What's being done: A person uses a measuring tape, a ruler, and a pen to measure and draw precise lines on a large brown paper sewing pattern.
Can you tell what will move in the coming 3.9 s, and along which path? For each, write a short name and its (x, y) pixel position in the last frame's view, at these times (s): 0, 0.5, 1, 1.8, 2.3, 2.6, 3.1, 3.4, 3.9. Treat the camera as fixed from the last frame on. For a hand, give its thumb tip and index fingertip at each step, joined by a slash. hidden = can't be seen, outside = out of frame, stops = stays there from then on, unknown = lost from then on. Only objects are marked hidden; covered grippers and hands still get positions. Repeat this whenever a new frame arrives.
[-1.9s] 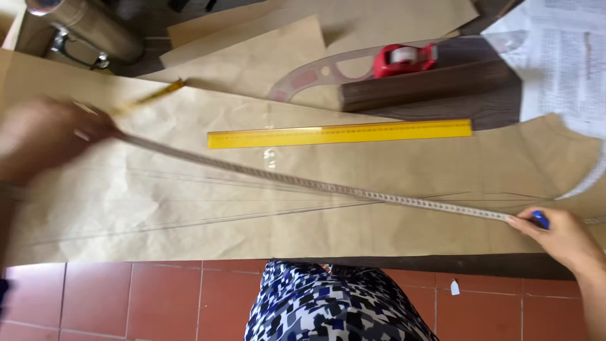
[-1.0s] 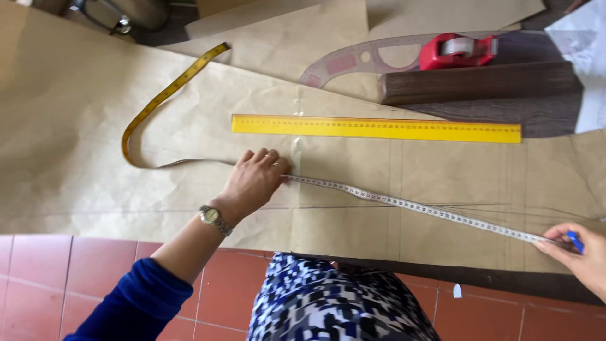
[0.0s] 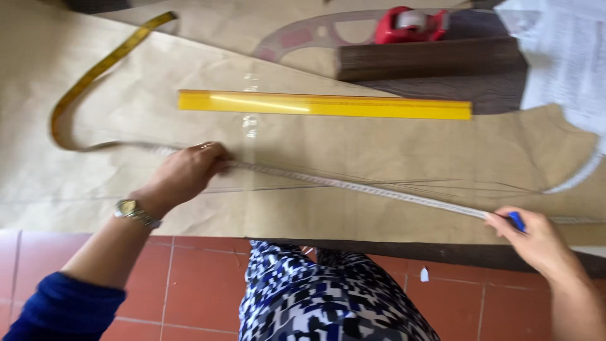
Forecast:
white and yellow measuring tape: (275, 171) (285, 174) (291, 173) (288, 172) (288, 172) (289, 172) (285, 171) stops
blue pen: (517, 222) (519, 219) (522, 211) (521, 210) (520, 209) (521, 209) (520, 201) (516, 198) (510, 197)
left hand: (226, 161)/(223, 160) (222, 164)/(217, 161) (218, 162)/(208, 167) stops
right hand: (490, 218)/(489, 228) (487, 216)/(496, 228) (486, 208)/(506, 225) (485, 209)/(501, 225) (484, 208)/(502, 225) (484, 208)/(508, 224) (480, 199)/(511, 215) (478, 198)/(517, 212) (475, 199)/(513, 208)

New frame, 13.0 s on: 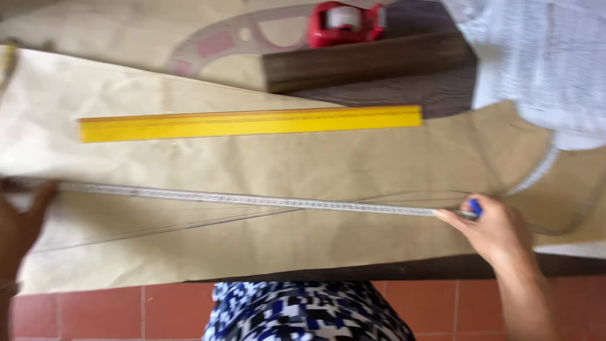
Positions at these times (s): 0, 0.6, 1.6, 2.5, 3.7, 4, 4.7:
white and yellow measuring tape: (208, 197) (210, 198) (177, 194) (172, 193) (193, 198) (194, 199) (188, 195)
blue pen: (475, 207) (458, 217) (436, 259) (433, 259) (430, 255) (435, 256) (321, 197)
left hand: (52, 184)/(22, 192) (58, 184)/outside (49, 181)/outside (20, 192)/(8, 189) (290, 249)/(293, 213) stops
right hand: (437, 213)/(468, 223) (442, 217)/(447, 216) (360, 206)/(412, 239) (360, 205)/(411, 242) (360, 203)/(415, 235) (362, 207)/(414, 244) (305, 200)/(303, 192)

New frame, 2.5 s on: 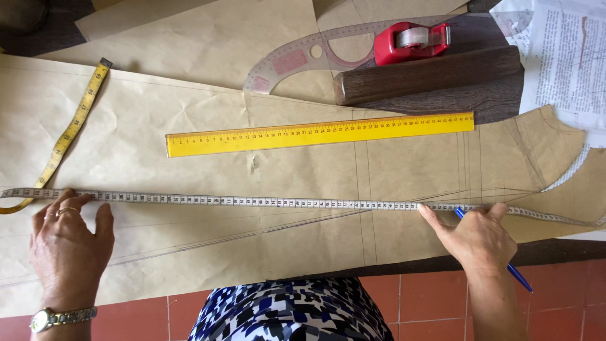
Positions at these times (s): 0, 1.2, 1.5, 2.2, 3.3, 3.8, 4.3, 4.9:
white and yellow measuring tape: (251, 202) (253, 202) (254, 203) (258, 201) (284, 202) (298, 200) outside outside
yellow straight ruler: (324, 133) (324, 133) (324, 133) (324, 133) (324, 133) (324, 133) (326, 129) (334, 205)
blue pen: (494, 250) (490, 246) (495, 247) (405, 201) (518, 211) (548, 195) outside (574, 239)
left hand: (106, 207)/(92, 204) (362, 248)/(363, 215) (361, 247)/(364, 213) (360, 245)/(365, 211) (280, 216)/(270, 193) (161, 188)/(175, 187) (257, 144)/(247, 110) (284, 192)/(266, 194)
right hand: (422, 204)/(465, 235) (420, 203)/(468, 229) (423, 206)/(469, 237) (391, 205)/(386, 197) (496, 205)/(495, 210) (541, 206)/(538, 191) outside (558, 233)/(555, 221)

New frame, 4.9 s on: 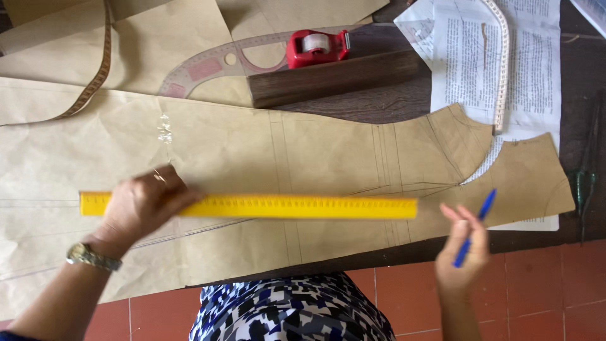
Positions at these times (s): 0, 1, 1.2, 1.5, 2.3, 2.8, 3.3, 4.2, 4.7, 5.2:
yellow straight ruler: (251, 206) (256, 211) (253, 211) (254, 209) (256, 210) (267, 210) (269, 211) (254, 211) (267, 210) (271, 207)
blue pen: (475, 227) (431, 229) (432, 227) (431, 226) (431, 227) (430, 228) (430, 229) (432, 227) (439, 219) (138, 180)
left hand: (197, 194)/(182, 197) (144, 224)/(117, 206) (141, 223)/(117, 207) (140, 222)/(119, 207) (140, 221)/(118, 206) (140, 222)/(118, 208) (140, 222)/(119, 207) (142, 221)/(124, 208) (208, 216)/(128, 203) (222, 219)/(142, 206)
right hand: (461, 222)/(460, 211) (398, 225)/(409, 218) (400, 223)/(409, 217) (401, 221)/(410, 217) (403, 220)/(408, 218) (403, 221)/(409, 219) (403, 222)/(410, 220) (404, 220)/(409, 218) (431, 216)/(414, 204) (120, 191)/(110, 181)

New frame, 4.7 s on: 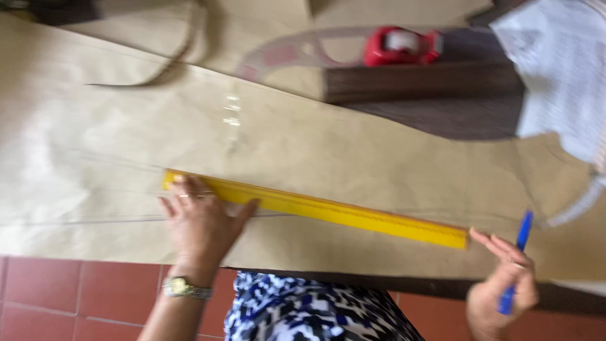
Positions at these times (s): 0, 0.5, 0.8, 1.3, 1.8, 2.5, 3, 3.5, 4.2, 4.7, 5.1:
yellow straight ruler: (314, 208) (313, 208) (276, 206) (276, 207) (309, 210) (308, 209) (303, 207) (301, 205) (305, 206) (298, 206) (298, 206)
blue pen: (516, 260) (207, 157) (188, 148) (191, 152) (224, 160) (483, 227) (453, 261) (462, 254) (402, 200) (511, 224) (511, 223)
left hand: (258, 204)/(188, 177) (272, 209)/(201, 182) (272, 201)/(206, 177) (273, 206)/(202, 178) (273, 208)/(201, 183) (266, 204)/(204, 191) (274, 216)/(221, 184) (365, 245)/(388, 219) (364, 248)/(390, 217) (361, 243)/(392, 218) (361, 248)/(392, 220)
right hand: (508, 256)/(485, 236) (190, 165)/(182, 154) (172, 158)/(169, 156) (177, 161)/(172, 159) (210, 169)/(205, 166) (450, 223)/(444, 216) (436, 255)/(435, 248) (445, 247)/(441, 224) (382, 204)/(373, 202) (486, 225)/(478, 220) (485, 225)/(479, 220)

